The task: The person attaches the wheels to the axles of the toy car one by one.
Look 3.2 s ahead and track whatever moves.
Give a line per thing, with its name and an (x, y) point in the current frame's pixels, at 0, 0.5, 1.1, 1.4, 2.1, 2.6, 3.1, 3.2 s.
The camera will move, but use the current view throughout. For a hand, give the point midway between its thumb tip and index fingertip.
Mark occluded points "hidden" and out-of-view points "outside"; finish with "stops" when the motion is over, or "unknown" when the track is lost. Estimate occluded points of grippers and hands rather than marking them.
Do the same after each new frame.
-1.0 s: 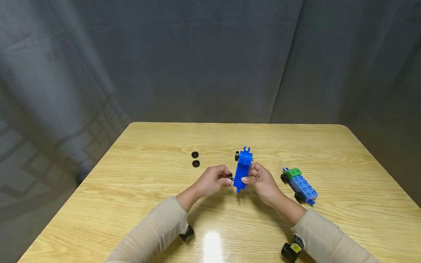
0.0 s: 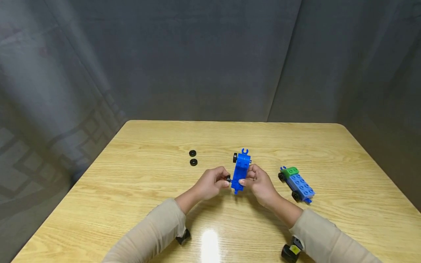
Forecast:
dark blue toy car: (241, 171) (241, 171) (240, 167) (239, 167) (238, 164) stops
left hand: (232, 184) (233, 184) (234, 180) (234, 180) (232, 176) (225, 176) (209, 166) (205, 164)
right hand: (244, 179) (244, 180) (243, 175) (242, 174) (238, 173) (238, 172) (241, 171) (241, 172)

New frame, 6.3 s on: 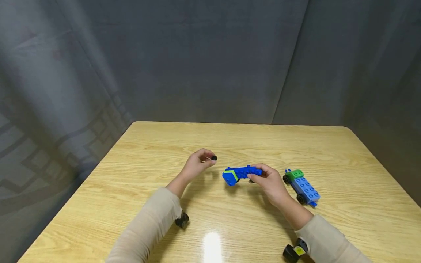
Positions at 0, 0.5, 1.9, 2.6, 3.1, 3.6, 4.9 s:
dark blue toy car: (240, 173) (239, 174) (240, 183) (240, 185) (240, 186) (240, 182) (235, 172)
black toy wheel: (252, 181) (250, 181) hidden hidden hidden (251, 169) (241, 160)
black toy wheel: (214, 158) (222, 158) (236, 167) (235, 169) (236, 171) (233, 167) (226, 160)
left hand: (217, 160) (226, 160) (239, 168) (239, 171) (240, 172) (237, 169) (229, 161)
right hand: (251, 174) (248, 174) (247, 171) (244, 172) (243, 173) (244, 169) (238, 182)

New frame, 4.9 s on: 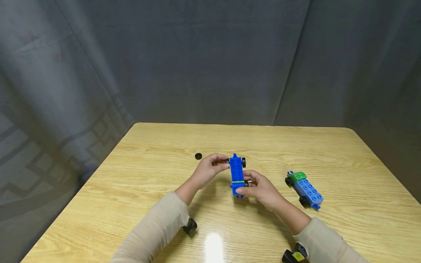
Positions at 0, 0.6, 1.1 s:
left hand: (231, 163) (216, 160) (204, 158)

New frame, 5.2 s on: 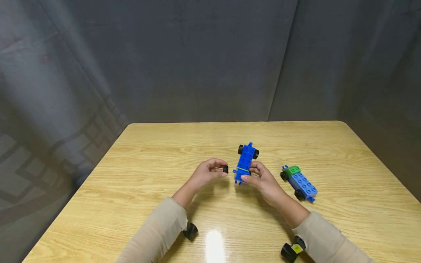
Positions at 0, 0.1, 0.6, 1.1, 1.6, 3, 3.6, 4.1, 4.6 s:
dark blue toy car: (245, 163) (245, 163) (244, 163) (243, 164) (243, 165) (241, 166) (239, 168) (238, 175) (237, 180)
black toy wheel: (256, 154) (256, 154) (255, 155) (255, 154) (254, 156) (252, 156) (250, 158) (245, 162) (241, 166)
black toy wheel: (240, 150) (240, 150) (240, 149) (239, 149) (238, 151) (236, 153) (233, 155) (229, 162) (226, 167)
black toy wheel: (226, 169) (226, 169) (229, 171) (229, 171) (228, 170) (231, 174) (230, 176) (229, 187) (231, 193)
left hand: (229, 170) (230, 171) (233, 173) (233, 172) (232, 172) (236, 176) (234, 179) (235, 178) (235, 169)
right hand: (246, 172) (246, 172) (245, 172) (244, 171) (243, 173) (242, 175) (241, 177) (241, 184) (240, 188)

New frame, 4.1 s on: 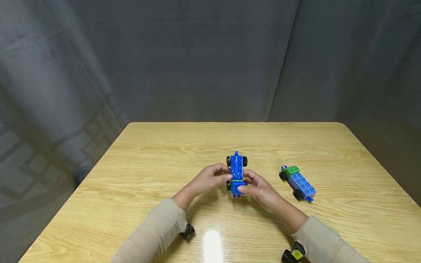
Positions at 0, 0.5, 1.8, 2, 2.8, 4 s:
black toy wheel: (245, 161) (241, 165) (225, 170) (224, 170) (222, 172) (221, 181)
black toy wheel: (228, 161) (225, 166) (224, 185) (225, 186) (228, 186) (230, 194)
black toy wheel: (228, 186) (230, 192) (246, 188) (246, 186) (245, 178) (244, 182)
left hand: (234, 177) (234, 169) (227, 176) (226, 177) (226, 179) (226, 192)
right hand: (240, 183) (240, 187) (249, 173) (250, 171) (246, 168) (243, 172)

